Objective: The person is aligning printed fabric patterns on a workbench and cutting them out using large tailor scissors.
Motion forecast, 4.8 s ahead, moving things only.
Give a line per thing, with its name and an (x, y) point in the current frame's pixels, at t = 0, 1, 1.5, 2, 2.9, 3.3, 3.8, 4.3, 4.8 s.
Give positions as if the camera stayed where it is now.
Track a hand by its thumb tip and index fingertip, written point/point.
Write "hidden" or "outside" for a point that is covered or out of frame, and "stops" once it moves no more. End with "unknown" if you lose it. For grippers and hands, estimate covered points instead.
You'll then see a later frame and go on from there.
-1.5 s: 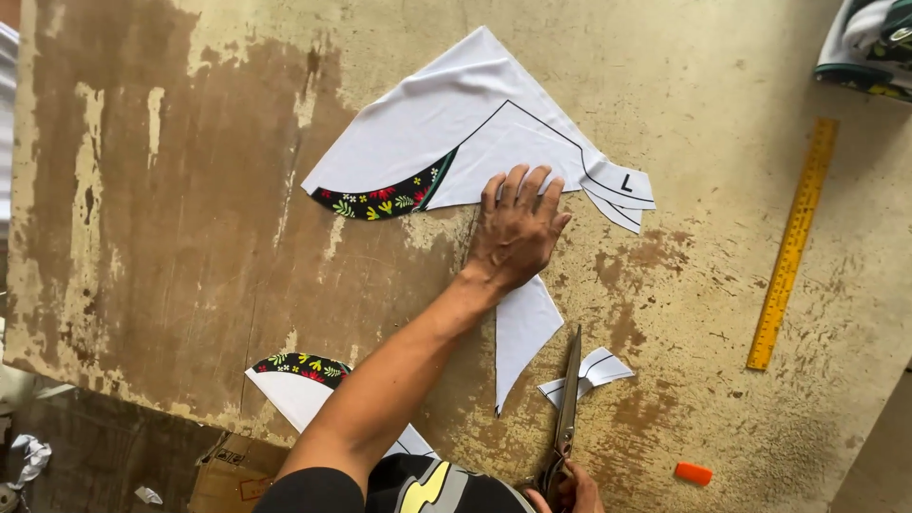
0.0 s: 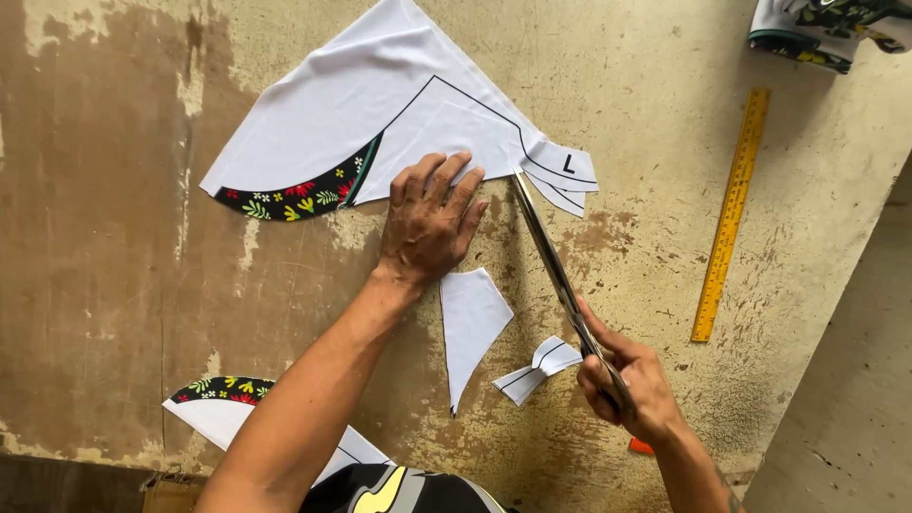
large tailor scissors: (573, 313) (525, 294) (489, 283) (543, 285) (466, 482) (415, 486) (414, 484) (412, 481) (436, 503)
large white fabric piece with floral trim: (378, 121) (372, 125) (370, 127) (357, 127) (299, 278) (301, 282) (303, 290) stops
white fabric scrap marked L: (561, 174) (561, 174) (561, 174) (573, 168) (583, 184) stops
left hand: (486, 200)/(481, 169) (488, 199)/(484, 173) (465, 196)/(481, 175) (441, 218)/(452, 197) (260, 321)/(245, 320) (263, 320)/(246, 326) (235, 327)/(236, 307) (305, 418)/(309, 382) (326, 446)/(336, 402)
right hand: (588, 344)/(583, 303) (505, 329)/(526, 288) (462, 297)/(495, 270) (529, 312)/(556, 274) outside/(480, 474) outside/(426, 478) outside/(423, 476) outside/(423, 473) outside/(447, 494)

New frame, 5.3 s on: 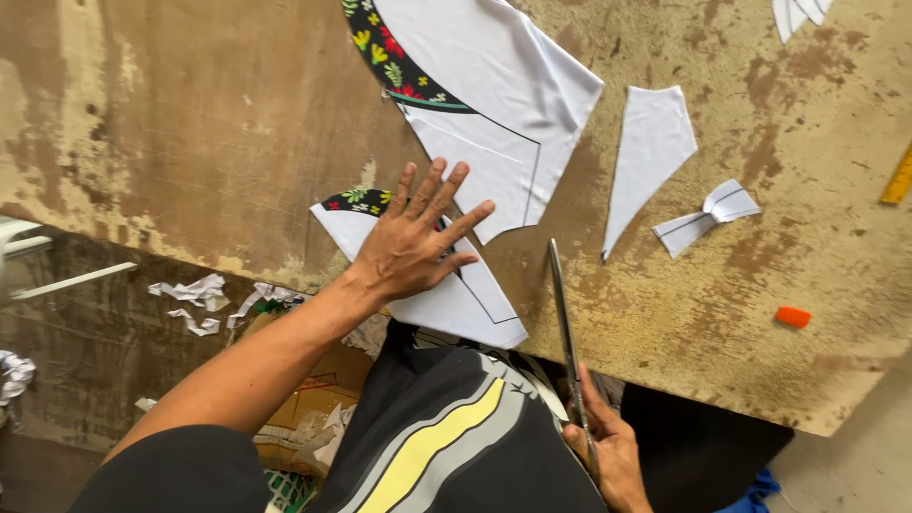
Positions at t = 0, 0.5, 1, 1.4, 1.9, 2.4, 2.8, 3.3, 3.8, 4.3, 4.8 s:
large tailor scissors: (574, 373) (520, 313) (511, 296) (507, 272) (504, 264) (611, 232) (587, 173) (574, 170) (535, 158) (505, 150) (473, 136)
large white fabric piece with floral trim: (482, 78) (490, 98) (490, 100) (483, 95) (490, 93) (471, 78) (474, 75) (465, 64) (464, 58) (457, 57) (456, 52)
left hand: (481, 256)/(494, 202) (481, 273)/(493, 216) (481, 271)/(492, 215) (477, 269)/(492, 215) (479, 270)/(490, 214) (491, 260)/(489, 209) (496, 245)/(484, 206) stops
right hand: (564, 424)/(582, 369) (508, 378)/(533, 327) (485, 363)/(527, 320) (482, 338)/(521, 296) (477, 333)/(524, 287) (650, 302)/(632, 267) (660, 235)/(625, 188) (636, 257)/(612, 187) (588, 252)/(572, 181) (548, 252)/(541, 178) (521, 239)/(518, 171)

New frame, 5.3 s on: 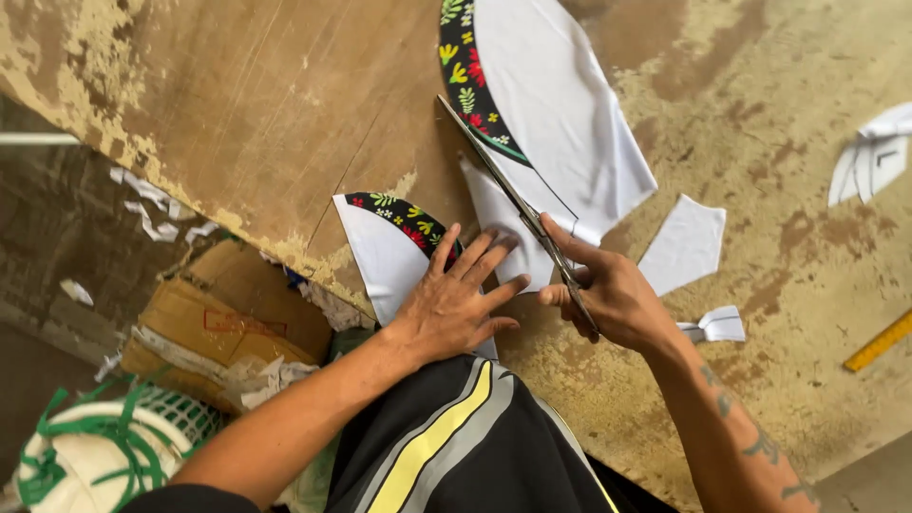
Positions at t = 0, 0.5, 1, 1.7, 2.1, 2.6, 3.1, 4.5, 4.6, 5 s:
large tailor scissors: (542, 235) (763, 457) outside stops
white kite-shaped fabric piece: (684, 247) (684, 247) (684, 247) (677, 308) (585, 323) (581, 332) (609, 346) outside outside outside
white kite-shaped fabric piece: (506, 228) (540, 255) (567, 312) (552, 297) (552, 297) (562, 320) (592, 337) outside outside outside
left hand: (523, 322)/(528, 276) (554, 358)/(560, 289) (608, 332)/(639, 292) (700, 282)/(729, 283) (600, 267)/(600, 284) (555, 347)/(579, 338) (591, 377)/(608, 338) outside outside outside
right hand: (531, 301)/(541, 228) (678, 436)/(732, 428) (695, 409)/(734, 392) (643, 345)/(646, 349) (579, 370)/(585, 361) (536, 373)/(555, 363) (841, 344)/(863, 344) outside unknown

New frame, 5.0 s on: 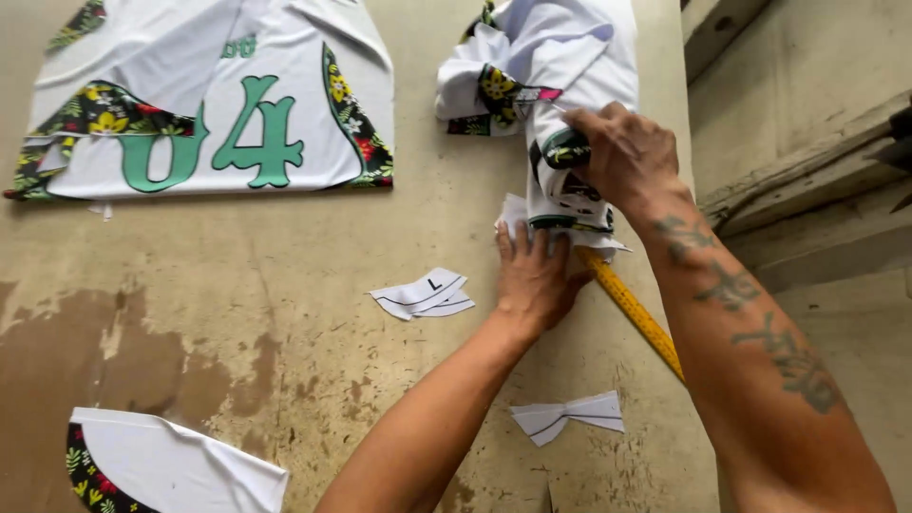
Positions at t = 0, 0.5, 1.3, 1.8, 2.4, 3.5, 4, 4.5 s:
large white fabric piece with floral trim: (171, 467) (171, 467) outside hidden hidden hidden hidden hidden
white fabric scrap marked L: (425, 295) (425, 295) (338, 484) hidden hidden hidden hidden hidden
bow-shaped white fabric scrap: (567, 416) (567, 416) outside hidden hidden hidden hidden hidden
white kite-shaped fabric piece: (549, 228) (529, 232) stops
white kite-shaped fabric piece: (549, 232) (541, 249) hidden hidden hidden hidden hidden hidden
white floral BRENN jersey panel: hidden hidden hidden hidden hidden (6, 328) outside outside
left hand: (592, 272)/(569, 231) (510, 320)/(497, 274) outside/(190, 512) unknown
right hand: (581, 161)/(569, 114) (597, 306)/(626, 280) outside (309, 463)/(317, 436) (71, 85)/(103, 45) unknown

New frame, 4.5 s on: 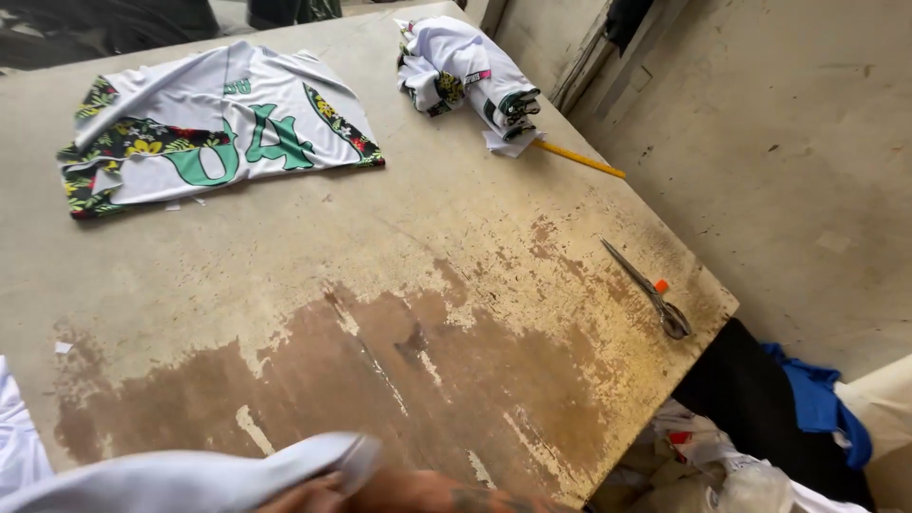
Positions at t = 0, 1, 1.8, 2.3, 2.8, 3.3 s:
white floral BRENN jersey panel: (214, 477) (481, 401) (571, 339) (430, 373) (426, 244) (369, 327)
left hand: (318, 503)/(290, 460) (451, 382)/(432, 360) (696, 318)/(674, 322) outside outside outside
right hand: (343, 461)/(313, 379) (564, 306)/(566, 304) (735, 443)/(694, 242) (602, 268)/(606, 228) (684, 178)/(677, 145) (542, 329)/(542, 291)

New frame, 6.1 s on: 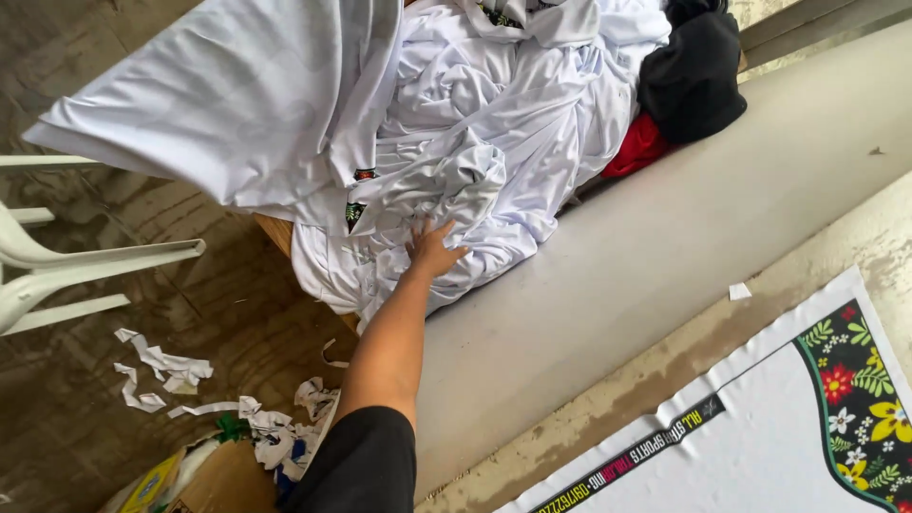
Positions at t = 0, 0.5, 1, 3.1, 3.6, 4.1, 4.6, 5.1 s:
white floral BRENN jersey panel: (442, 200) (570, 494) hidden outside outside outside outside outside

